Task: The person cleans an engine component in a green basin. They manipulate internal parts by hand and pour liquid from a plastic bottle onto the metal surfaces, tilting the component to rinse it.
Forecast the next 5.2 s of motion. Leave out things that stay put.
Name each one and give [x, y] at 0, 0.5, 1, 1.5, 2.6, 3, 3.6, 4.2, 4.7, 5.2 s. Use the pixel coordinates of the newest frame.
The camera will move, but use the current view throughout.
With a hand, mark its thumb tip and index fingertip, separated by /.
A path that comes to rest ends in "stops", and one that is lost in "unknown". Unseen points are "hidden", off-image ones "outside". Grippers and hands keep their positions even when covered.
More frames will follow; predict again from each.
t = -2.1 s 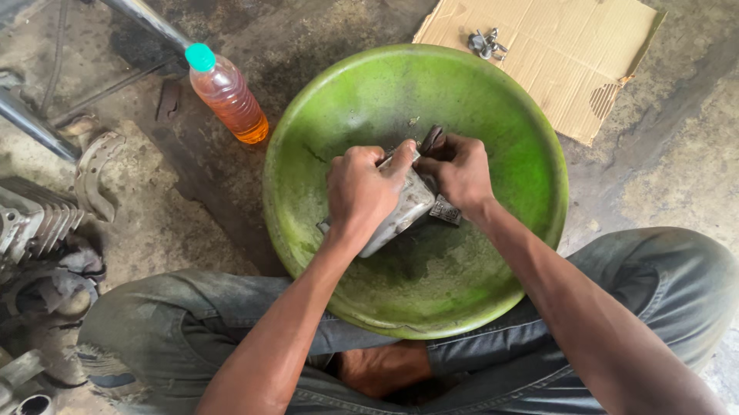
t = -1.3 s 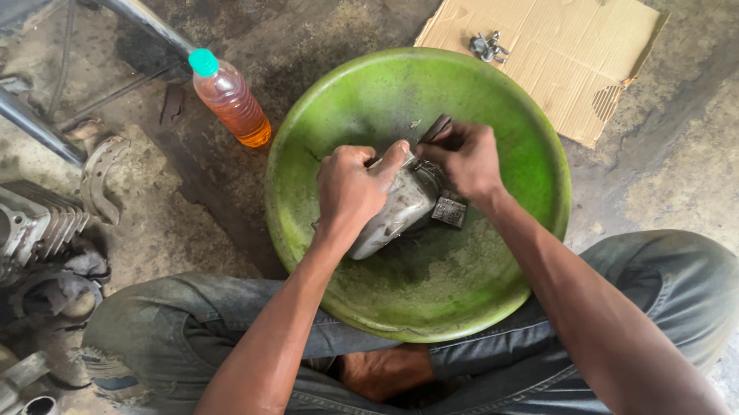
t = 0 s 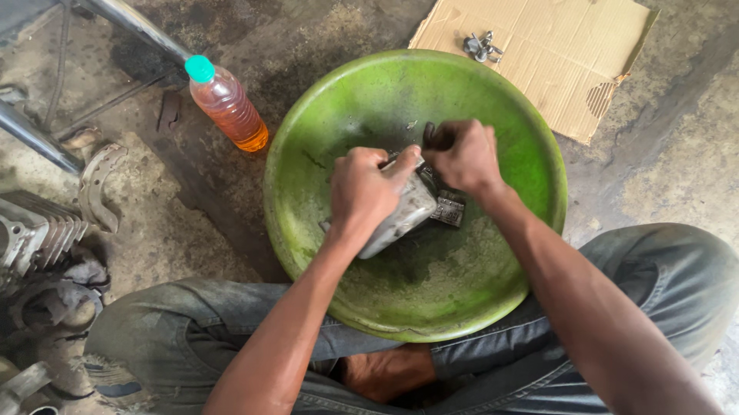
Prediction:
gray metal engine cover: [393, 207] [394, 210] [394, 211] [392, 209] [393, 208] [392, 212] [392, 210] [390, 212] [385, 206] [387, 193]
dark slim scraping tool: [430, 138] [434, 139] [437, 140] [442, 137] [430, 138] [438, 132] [434, 142] [448, 128] [455, 129] [442, 123]
left hand: [415, 149]/[395, 188] [420, 152]/[393, 189] [425, 155]/[395, 169] [422, 157]/[386, 160] [423, 156]/[394, 183] [425, 161]/[390, 166] [425, 159]/[387, 159] [423, 161]/[385, 161] [406, 149]/[378, 183] [392, 152]/[387, 168]
right hand: [429, 148]/[435, 147] [430, 149]/[440, 142] [438, 149]/[440, 147] [435, 150]/[446, 144] [431, 149]/[435, 148] [435, 150]/[439, 148] [433, 156]/[437, 153] [443, 146]/[453, 138] [440, 140]/[446, 132] [427, 136]/[430, 127]

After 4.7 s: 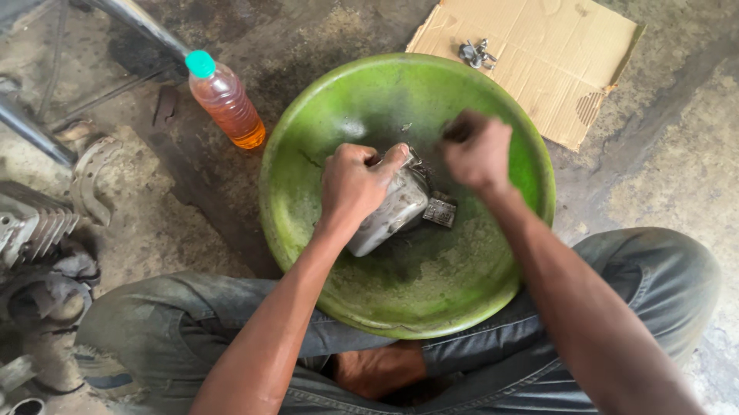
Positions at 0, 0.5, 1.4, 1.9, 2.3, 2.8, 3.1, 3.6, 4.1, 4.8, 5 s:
gray metal engine cover: [387, 204] [389, 192] [391, 199] [392, 199] [392, 201] [393, 200] [392, 199] [391, 199] [377, 186] [385, 183] [391, 187]
dark slim scraping tool: [456, 130] [444, 124] [441, 122] [402, 175] [419, 177] [410, 182] [415, 175] [414, 170] [439, 156] [410, 191] [411, 193]
left hand: [408, 148]/[380, 181] [395, 150]/[389, 167] [387, 157]/[373, 196] [392, 142]/[395, 178] [389, 149]/[393, 175] [394, 146]/[404, 169] [389, 143]/[395, 170] [384, 139]/[391, 168] [333, 130]/[347, 137] [353, 139]/[360, 146] [363, 137]/[377, 146]
right hand: [441, 141]/[447, 133] [429, 136]/[432, 128] [427, 143]/[425, 138] [390, 209]/[391, 200] [395, 200]/[395, 188] [397, 212]/[399, 202] [395, 202]/[396, 190] [394, 182]/[399, 174] [408, 172]/[415, 168] [390, 217]/[388, 200] [397, 222]/[390, 206]

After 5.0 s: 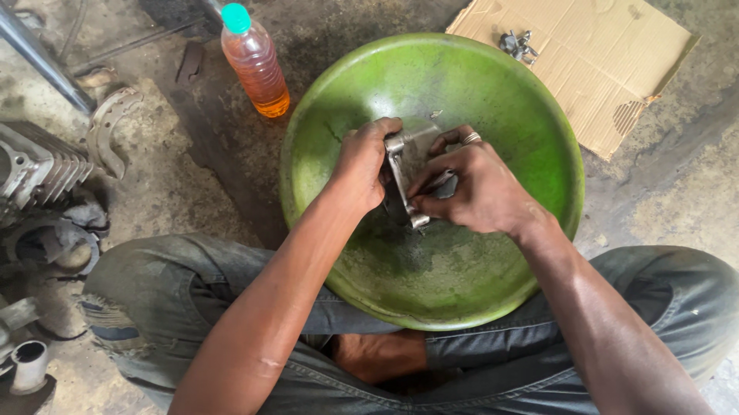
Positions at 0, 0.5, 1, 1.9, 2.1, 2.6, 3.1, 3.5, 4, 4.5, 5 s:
gray metal engine cover: [417, 173] [412, 173] [418, 181] [412, 179] [412, 178] [415, 180] [413, 178] [413, 178] [414, 178] [410, 179] [426, 196]
dark slim scraping tool: [439, 181] [439, 187] [442, 160] [445, 168] [435, 163] [441, 164] [438, 158] [451, 157] [446, 159] [447, 161] [486, 149]
left hand: [394, 119]/[407, 129] [386, 119]/[397, 125] [398, 126]/[410, 134] [390, 125]/[396, 137] [390, 124]/[397, 139] [394, 126]/[402, 142] [395, 123]/[401, 138] [395, 124]/[402, 133] [398, 123]/[404, 136] [392, 127]/[403, 134] [405, 149]/[420, 155]
right hand: [421, 209]/[415, 193] [423, 202]/[417, 190] [415, 167]/[417, 148] [413, 164]/[423, 162] [409, 161]/[421, 160] [411, 159]/[419, 158] [413, 154]/[423, 153] [414, 154]/[426, 153] [416, 157]/[426, 155] [415, 155]/[423, 155] [486, 161]/[478, 148]

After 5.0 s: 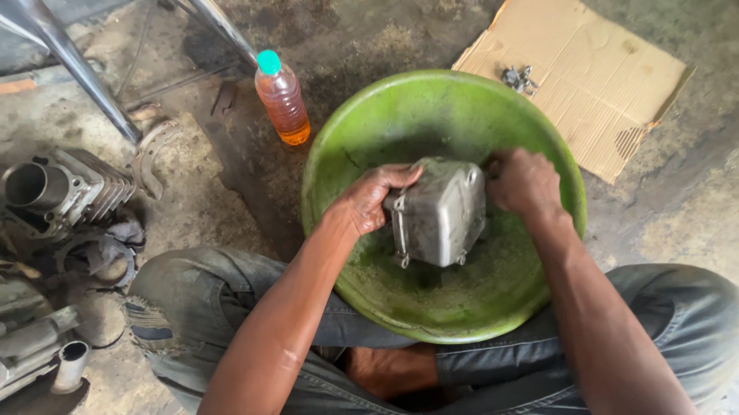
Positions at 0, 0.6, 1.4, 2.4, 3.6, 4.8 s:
gray metal engine cover: [436, 212] [426, 195] stops
dark slim scraping tool: [493, 168] [480, 174] [478, 162] [475, 183] stops
plastic bottle of orange liquid with teal cap: [283, 100] [283, 100] [289, 75] [605, 109] [619, 128] [625, 128]
left hand: [416, 167]/[430, 174] [363, 133]/[345, 133] [321, 89]/[283, 56] [458, 150]/[467, 147] [464, 131]/[466, 162] [438, 114]/[476, 147]
right hand: [494, 180]/[486, 168] [483, 177]/[476, 168] [470, 159]/[474, 152] [661, 117]/[664, 64] outside outside/[732, 59]

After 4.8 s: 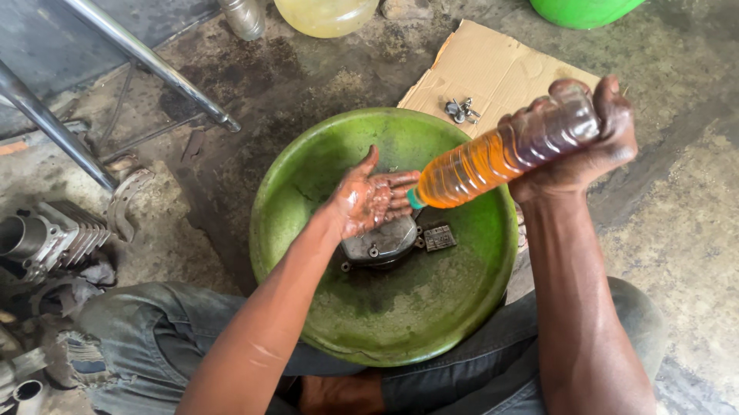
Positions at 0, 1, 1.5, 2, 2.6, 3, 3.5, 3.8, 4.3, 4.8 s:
plastic bottle of orange liquid with teal cap: [503, 151] [491, 151] [489, 150] [488, 150] [481, 161] [487, 151] [464, 163] [488, 151] [498, 154] [494, 159]
left hand: [370, 147]/[414, 175] [336, 199]/[337, 186] [330, 173]/[334, 201] [329, 172]/[317, 197] [325, 169]/[315, 195] [338, 186]/[344, 195] [327, 167]/[334, 201] [337, 172]/[333, 209] [347, 184]/[355, 203] [340, 177]/[361, 205]
right hand: [644, 116]/[579, 90] [592, 96]/[550, 98] [600, 99]/[548, 112] [601, 103]/[541, 111] [579, 95]/[527, 111] [602, 103]/[540, 113] [560, 101]/[511, 114] [601, 103]/[539, 111] [611, 111]/[550, 111] [596, 109]/[543, 117]

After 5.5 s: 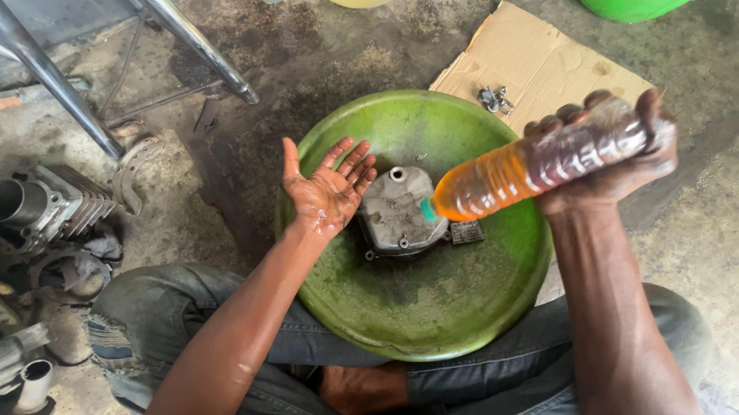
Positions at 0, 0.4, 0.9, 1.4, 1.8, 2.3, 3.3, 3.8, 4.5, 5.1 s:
plastic bottle of orange liquid with teal cap: [537, 163] [537, 156] [559, 157] [547, 155] [552, 156] [554, 159] [555, 154] [549, 153] [530, 157] [534, 153]
left hand: [283, 138]/[350, 142] [279, 142]/[343, 142] [388, 199]/[395, 195] [393, 187]/[400, 204] [393, 195]/[401, 199] [386, 189]/[359, 196] [370, 178]/[372, 165] [362, 171]/[365, 155] [363, 164]/[364, 152] [356, 126]/[378, 128]
right hand: [657, 108]/[589, 120] [663, 100]/[599, 114] [716, 134]/[621, 119] [684, 113]/[611, 114] [696, 118]/[618, 121] [693, 121]/[618, 121] [710, 158]/[623, 117] [692, 125]/[620, 116] [647, 123]/[592, 120] [643, 106]/[597, 113]

